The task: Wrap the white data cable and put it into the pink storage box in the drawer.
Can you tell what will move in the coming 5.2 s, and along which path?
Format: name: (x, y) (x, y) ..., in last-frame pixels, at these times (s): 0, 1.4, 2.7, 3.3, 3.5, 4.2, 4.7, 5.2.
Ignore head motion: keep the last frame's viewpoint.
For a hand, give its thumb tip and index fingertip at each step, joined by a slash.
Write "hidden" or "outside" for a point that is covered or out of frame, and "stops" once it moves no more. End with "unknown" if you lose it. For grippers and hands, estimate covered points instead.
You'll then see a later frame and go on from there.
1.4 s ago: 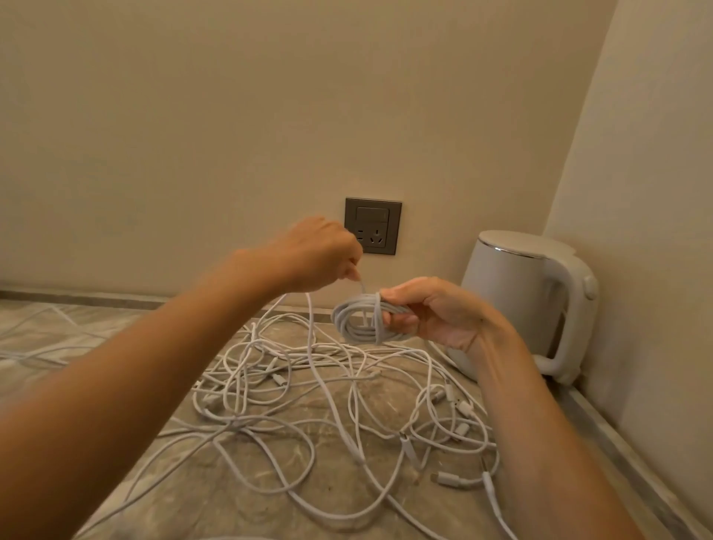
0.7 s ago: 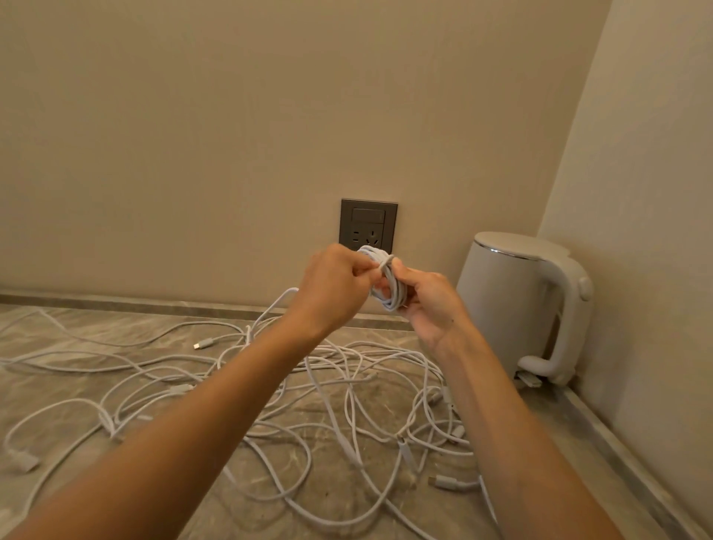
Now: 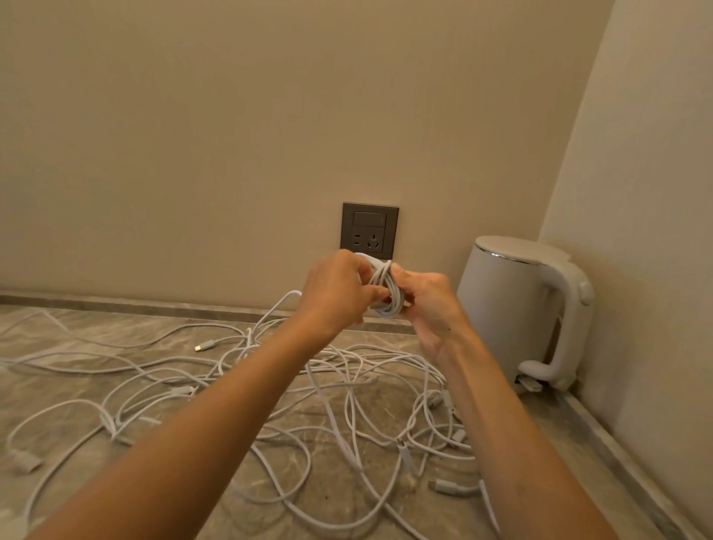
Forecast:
white data cable: (384, 285) (365, 299) (357, 309) (350, 326) (345, 318) (345, 301) (343, 297) (352, 297)
left hand: (388, 287)/(371, 292) (355, 279)/(356, 276) (354, 299)/(344, 293) (334, 297)/(332, 308) (334, 289)/(331, 295) (341, 287)/(337, 299) (328, 284)/(330, 297) (332, 287)/(335, 299)
right hand: (388, 268)/(371, 278) (370, 289)/(363, 283) (359, 286)/(347, 288) (353, 298)/(339, 301) (354, 290)/(339, 292) (344, 295)/(344, 274) (352, 286)/(352, 269) (360, 292)/(355, 278)

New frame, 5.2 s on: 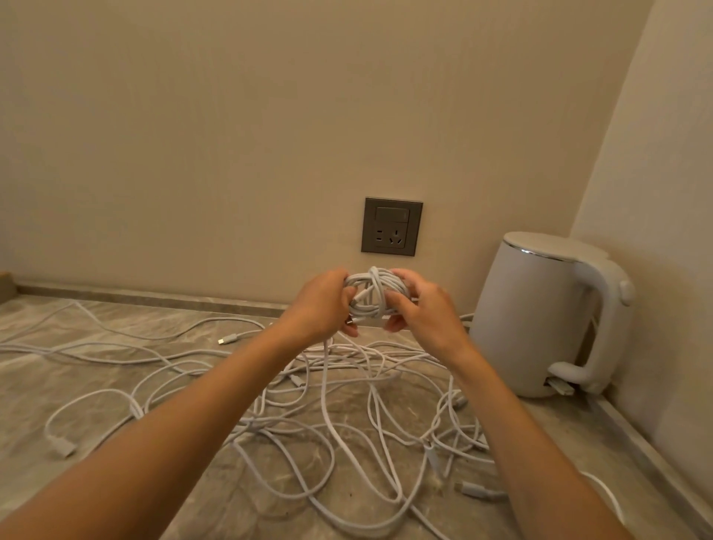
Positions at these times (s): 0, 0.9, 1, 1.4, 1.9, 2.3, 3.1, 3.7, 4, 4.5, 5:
white data cable: (375, 294) (178, 282) (20, 332) hidden hidden hidden hidden hidden hidden hidden hidden
left hand: (356, 283)/(358, 295) (147, 279)/(161, 266) (16, 327)/(31, 309) unknown
right hand: (384, 288)/(379, 274) (211, 281)/(218, 276) (104, 322)/(108, 315) outside unknown

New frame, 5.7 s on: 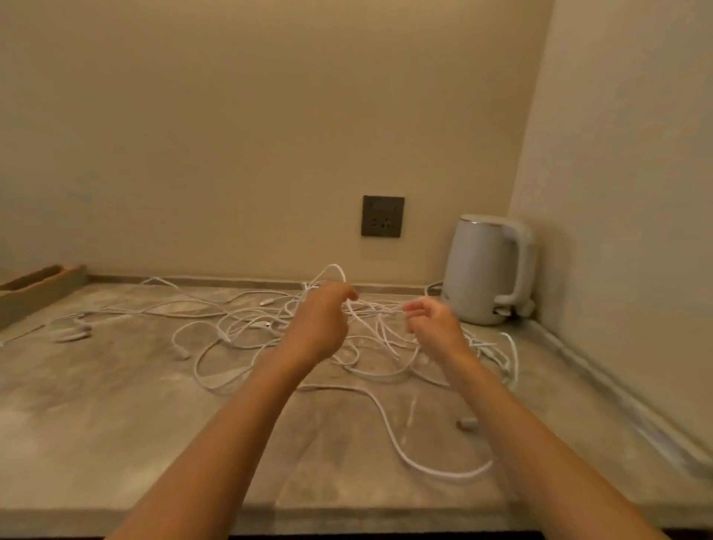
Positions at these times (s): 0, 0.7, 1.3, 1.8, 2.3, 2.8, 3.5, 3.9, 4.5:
white data cable: hidden hidden hidden (424, 345) (440, 301) (475, 333) (392, 227) (392, 226) (405, 264)
left hand: (347, 311)/(363, 293) (398, 264)/(398, 284) (424, 300)/(417, 290) (415, 349)/(420, 340) (440, 285)/(438, 295) (453, 303)/(462, 301) (358, 223)/(369, 219) (379, 217)/(378, 233) (387, 288)/(398, 292)
right hand: (412, 327)/(402, 314) (413, 308)/(403, 289) (423, 305)/(418, 295) (444, 348)/(433, 342) (443, 318)/(436, 287) (497, 322)/(497, 326) (416, 234)/(410, 249) (397, 222)/(399, 242) (412, 214)/(399, 245)

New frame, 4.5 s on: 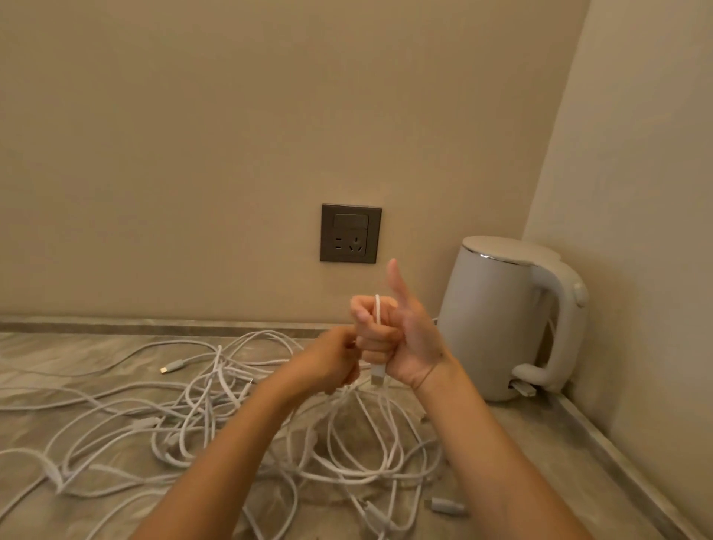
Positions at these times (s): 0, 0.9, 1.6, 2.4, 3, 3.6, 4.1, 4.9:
white data cable: (378, 328) (404, 339) (362, 322) (420, 323) (394, 325) (385, 316) (423, 310) (390, 333)
left hand: (351, 351)/(366, 367) (388, 367)/(377, 391) (347, 259)/(338, 295) (409, 369)/(387, 392) (385, 302)/(369, 305) (365, 295)/(374, 307) (405, 359)/(400, 389) (359, 291)/(347, 291)
right hand: (390, 253)/(366, 311) (432, 253)/(404, 290) (374, 266)/(362, 356) (480, 257)/(420, 298) (407, 252)/(381, 330) unknown

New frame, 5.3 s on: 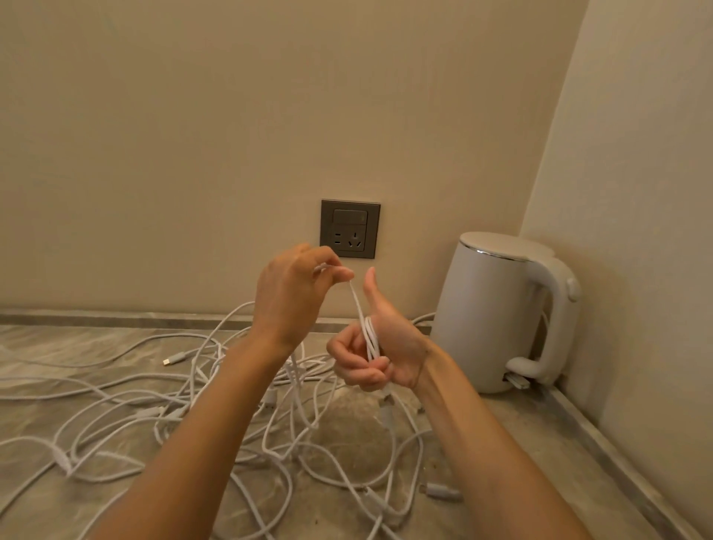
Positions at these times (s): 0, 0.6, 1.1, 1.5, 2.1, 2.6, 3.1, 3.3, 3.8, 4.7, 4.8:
white data cable: (369, 334) (409, 309) (411, 309) (388, 329) (373, 330) (384, 314) (415, 311) (423, 299) (394, 337) (401, 316) (411, 307)
left hand: (349, 264)/(341, 267) (384, 350)/(388, 359) (382, 353)/(359, 372) (352, 320)/(332, 328) (358, 280)/(344, 287) (364, 316)/(373, 327) (376, 368)/(362, 393) (357, 384)/(349, 400) (361, 309)/(357, 324) (363, 304)/(369, 310) (369, 312)/(374, 323)
right hand: (361, 268)/(358, 361) (431, 239)/(390, 278) (428, 250)/(387, 307) (381, 260)/(360, 336) (371, 269)/(359, 364) (387, 253)/(371, 319) (476, 254)/(430, 274) (467, 246)/(398, 287) (389, 271)/(370, 347) (408, 250)/(371, 325) (422, 249)/(378, 304)

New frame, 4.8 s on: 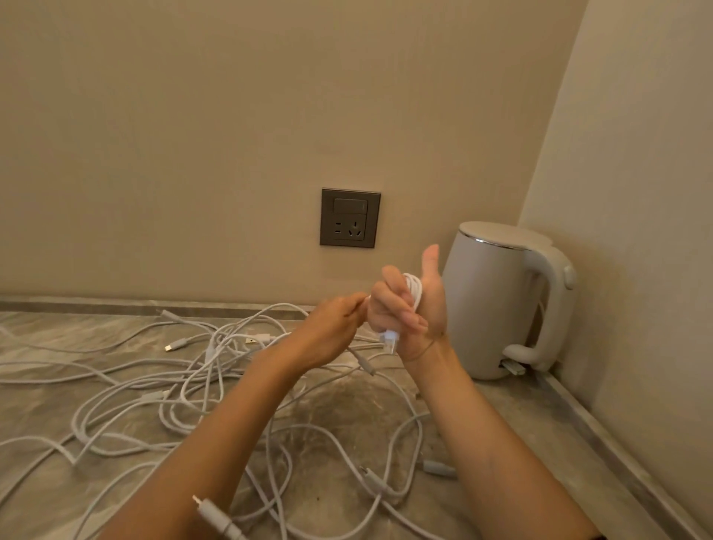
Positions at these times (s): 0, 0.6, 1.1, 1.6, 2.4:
white data cable: (411, 294) (415, 288) (425, 294) (374, 332) (399, 277)
left hand: (369, 300)/(374, 311) (366, 350)/(370, 364) (356, 301)/(347, 306) (348, 279)/(343, 278) (327, 324)/(333, 332)
right hand: (422, 237)/(379, 290) (470, 243)/(398, 273) (402, 245)/(388, 308) (363, 268)/(367, 364) (435, 232)/(393, 263)

